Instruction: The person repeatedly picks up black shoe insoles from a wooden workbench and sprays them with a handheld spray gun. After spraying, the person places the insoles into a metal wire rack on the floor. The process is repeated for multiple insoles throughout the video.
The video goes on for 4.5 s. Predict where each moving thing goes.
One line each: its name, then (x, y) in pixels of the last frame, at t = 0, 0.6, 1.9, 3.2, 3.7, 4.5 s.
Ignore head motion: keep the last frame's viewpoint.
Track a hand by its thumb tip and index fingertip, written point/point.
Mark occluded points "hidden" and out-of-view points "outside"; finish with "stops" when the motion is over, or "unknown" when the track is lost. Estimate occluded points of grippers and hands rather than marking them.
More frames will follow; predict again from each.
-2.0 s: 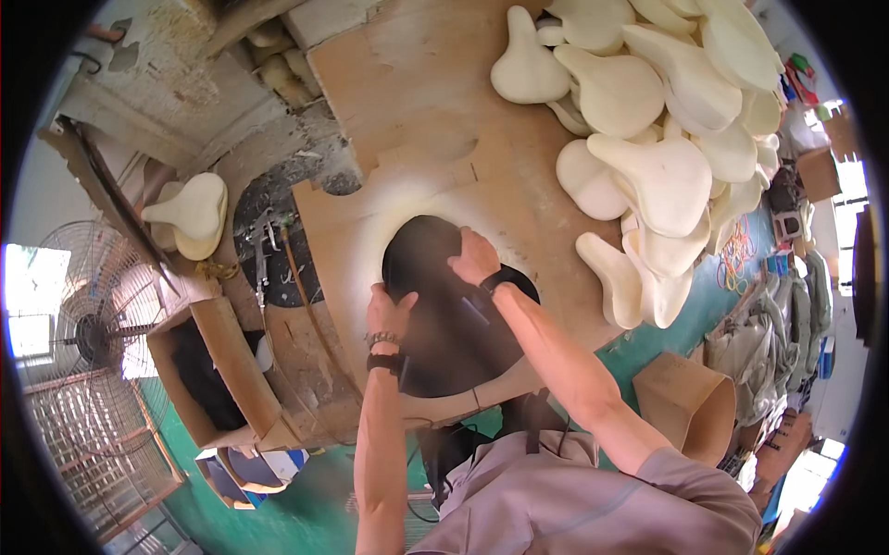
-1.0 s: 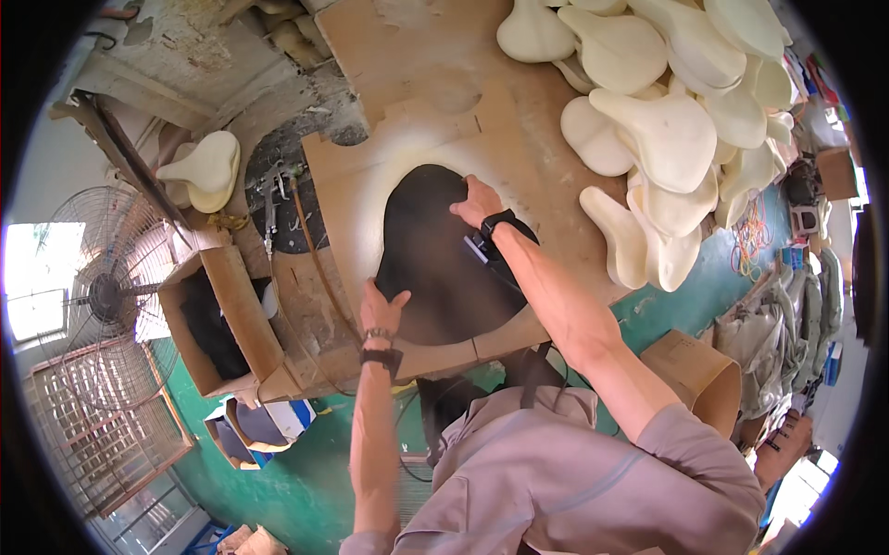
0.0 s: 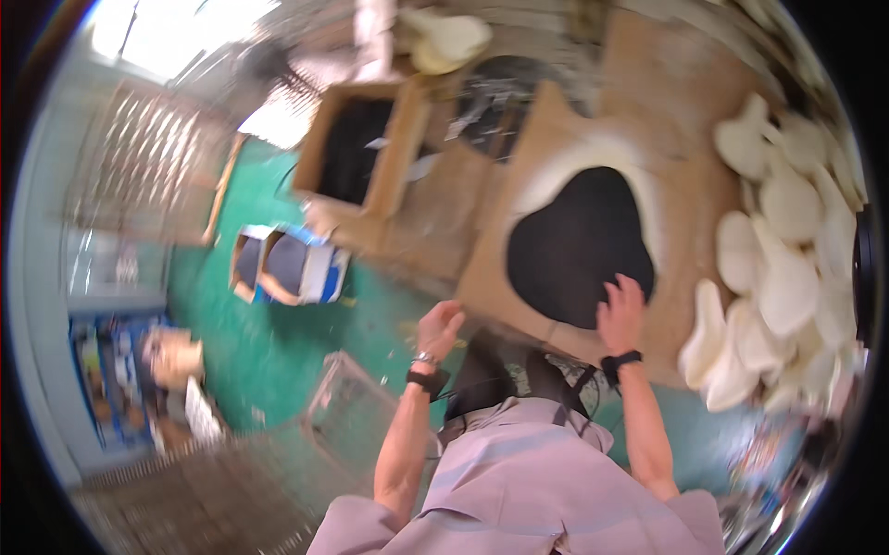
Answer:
hinged wire rack shelf: (354, 423) (354, 423) (354, 423) (363, 455) (356, 454) (301, 471)
left hand: (461, 314)/(456, 304) (327, 390)/(325, 384) (441, 443)/(432, 450) (412, 462)/(415, 466) (412, 468)/(415, 470) (352, 502)/(343, 506)
right hand: (605, 306)/(611, 285) (541, 329)/(539, 316) (376, 402)/(372, 403) (364, 423)/(366, 421) (363, 423)/(363, 421) (294, 438)/(313, 428)

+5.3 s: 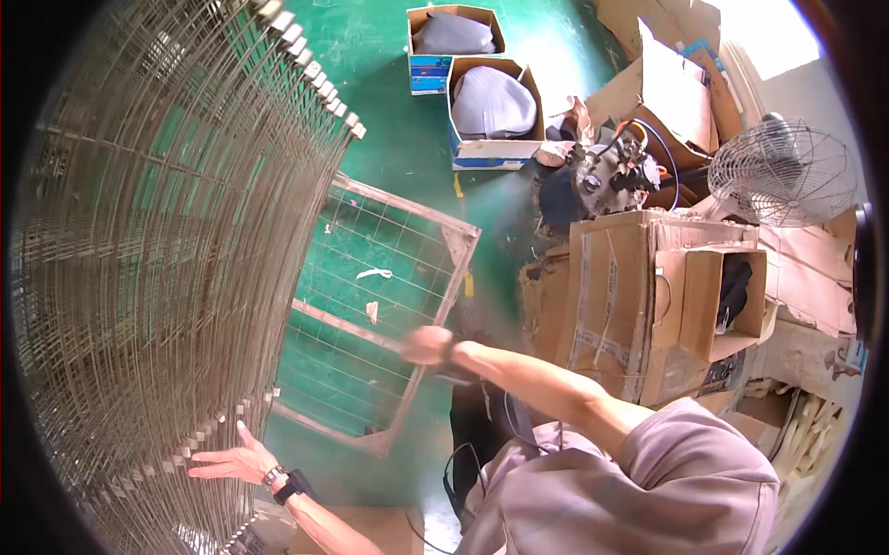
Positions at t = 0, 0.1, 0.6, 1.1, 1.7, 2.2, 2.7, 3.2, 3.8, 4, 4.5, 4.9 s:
hinged wire rack shelf: (278, 298) (267, 299) (268, 344) (280, 379) (338, 433) (338, 433) hidden hidden hidden hidden hidden hidden
metal spray gun: hidden hidden (727, 358) (727, 358) (727, 358) (727, 358) (727, 358) (727, 358) (727, 358) (727, 358) (722, 360) (755, 406)
left hand: (235, 420)/(191, 457) (232, 418)/(190, 456) (219, 398)/(179, 426) (270, 401)/(245, 394) (501, 464)/(488, 455) (521, 455)/(510, 444) (572, 456)/(562, 445) (613, 394)/(608, 383) (636, 341)/(636, 287) (633, 346)/(631, 294) (630, 350)/(614, 313) (632, 345)/(618, 307)
right hand: (388, 355)/(396, 350) (477, 362)/(484, 361) (578, 407)/(578, 399) (556, 493)/(550, 495) (540, 503)/(536, 498) (537, 504)/(531, 500) (527, 499)/(525, 495) (518, 500)/(511, 498) (687, 443)/(685, 438) (704, 405)/(699, 402) (708, 351)/(708, 367) (735, 410)/(735, 411)

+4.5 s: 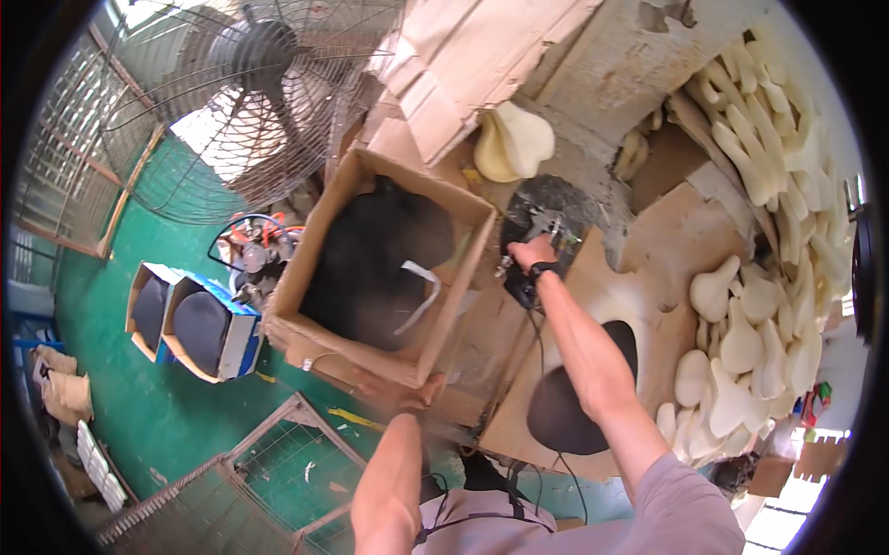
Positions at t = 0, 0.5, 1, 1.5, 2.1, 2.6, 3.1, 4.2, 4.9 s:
metal spray gun: (539, 230) (608, 282) outside outside outside outside outside outside outside
left hand: (431, 371)/(384, 365) (431, 360)/(385, 352) (427, 359)/(358, 331) (356, 458)/(353, 455) (448, 477)/(445, 469) (456, 479)/(456, 471) (487, 476)/(482, 472) (516, 453)/(525, 441) (539, 440)/(553, 425)
right hand: (511, 248)/(544, 242) (586, 313)/(589, 312) outside/(678, 552) outside outside outside outside outside outside

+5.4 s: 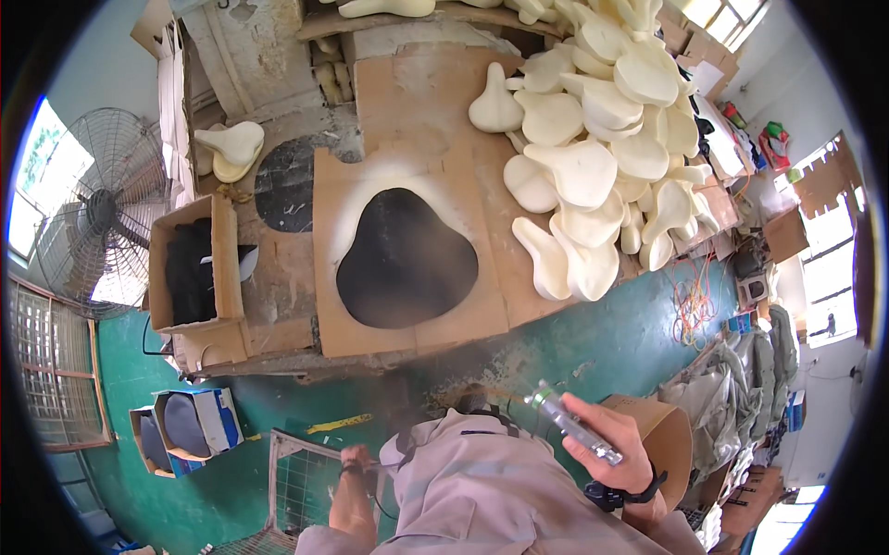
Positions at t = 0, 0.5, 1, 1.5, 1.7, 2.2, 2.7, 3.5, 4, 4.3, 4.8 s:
metal spray gun: (575, 426) (580, 408) (597, 412) (555, 392) (571, 382) (570, 396) (592, 434) (593, 408) (591, 404) (577, 417) (570, 443)
left hand: (367, 453)/(364, 451) (361, 430)/(361, 427) (365, 421)/(364, 420) (368, 428)/(365, 427) (368, 427)/(365, 426) (370, 425)/(368, 422) (371, 430)/(368, 429) (376, 431)/(373, 429) (374, 419)/(370, 422) (375, 419)/(373, 420) (374, 428)/(370, 423)
right hand: (567, 442)/(569, 393) (571, 428)/(575, 381) (589, 433)/(592, 388) (549, 411)/(551, 361) (563, 398)/(569, 354) (561, 416)/(567, 366) (584, 451)/(584, 407) (584, 431)/(589, 384) (581, 429)/(585, 380) (575, 437)/(572, 389) (577, 456)/(575, 412)

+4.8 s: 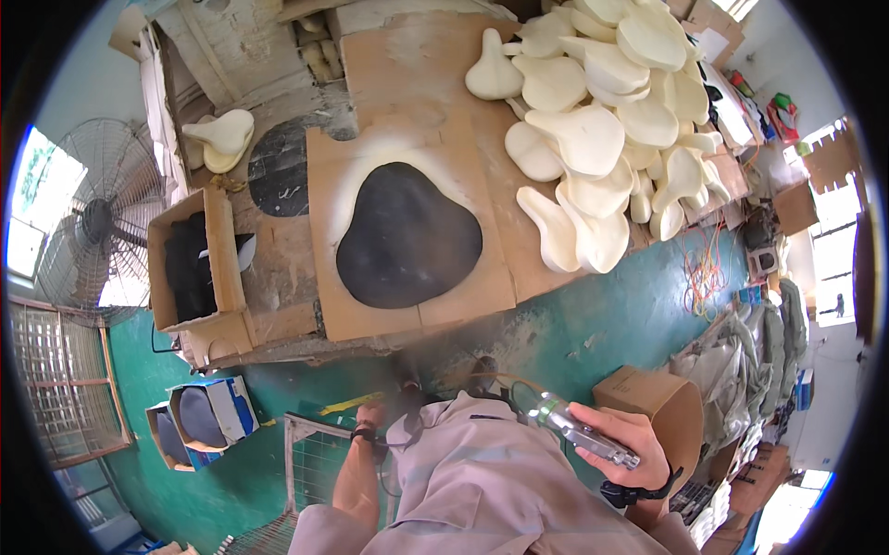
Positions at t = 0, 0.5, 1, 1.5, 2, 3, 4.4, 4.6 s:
black saddle-shaped fabric piece: (407, 239) (407, 239) (407, 239) (402, 237) (408, 236) (332, 439) (282, 512) (276, 513)
metal spray gun: (578, 432) (616, 421) (591, 423) (559, 418) (597, 351) (498, 352) (303, 460) (307, 458)
left hand: (385, 408)/(381, 403) (369, 376)/(368, 370) (365, 291)/(355, 281) (365, 288)/(359, 283) (353, 282)/(340, 280) (356, 471)/(347, 458) (301, 509)/(302, 509) (292, 514)/(292, 513)
right hand: (586, 444)/(584, 400) (605, 446)/(608, 403) (577, 442)/(590, 395) (554, 436)/(558, 387) (587, 370)/(596, 326) (511, 363)/(478, 341) (311, 464)/(296, 456) (311, 465)/(300, 450)

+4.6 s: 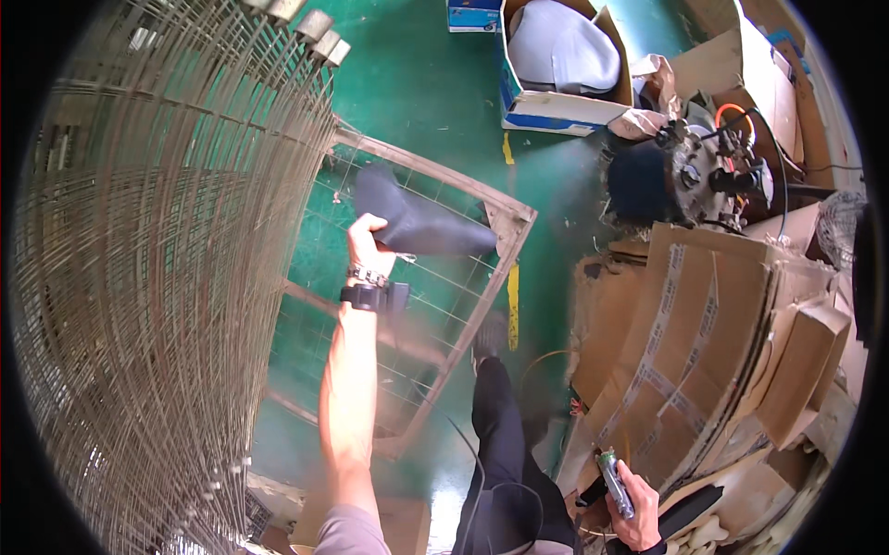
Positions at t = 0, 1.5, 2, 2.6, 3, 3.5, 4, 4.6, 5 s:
black saddle-shaped fabric piece: (414, 222) (472, 355) stops
metal spray gun: (614, 483) outside outside outside outside outside outside outside outside
left hand: (380, 218)/(381, 214) (472, 434)/(473, 431) (594, 435)/(593, 424) (520, 443)/(516, 429) (555, 433)/(549, 425) (573, 443)/(565, 428) (547, 444)/(544, 433) (554, 440)/(554, 431) (529, 430)/(545, 419)
right hand: (609, 501)/(623, 464) outside outside outside outside outside outside outside outside

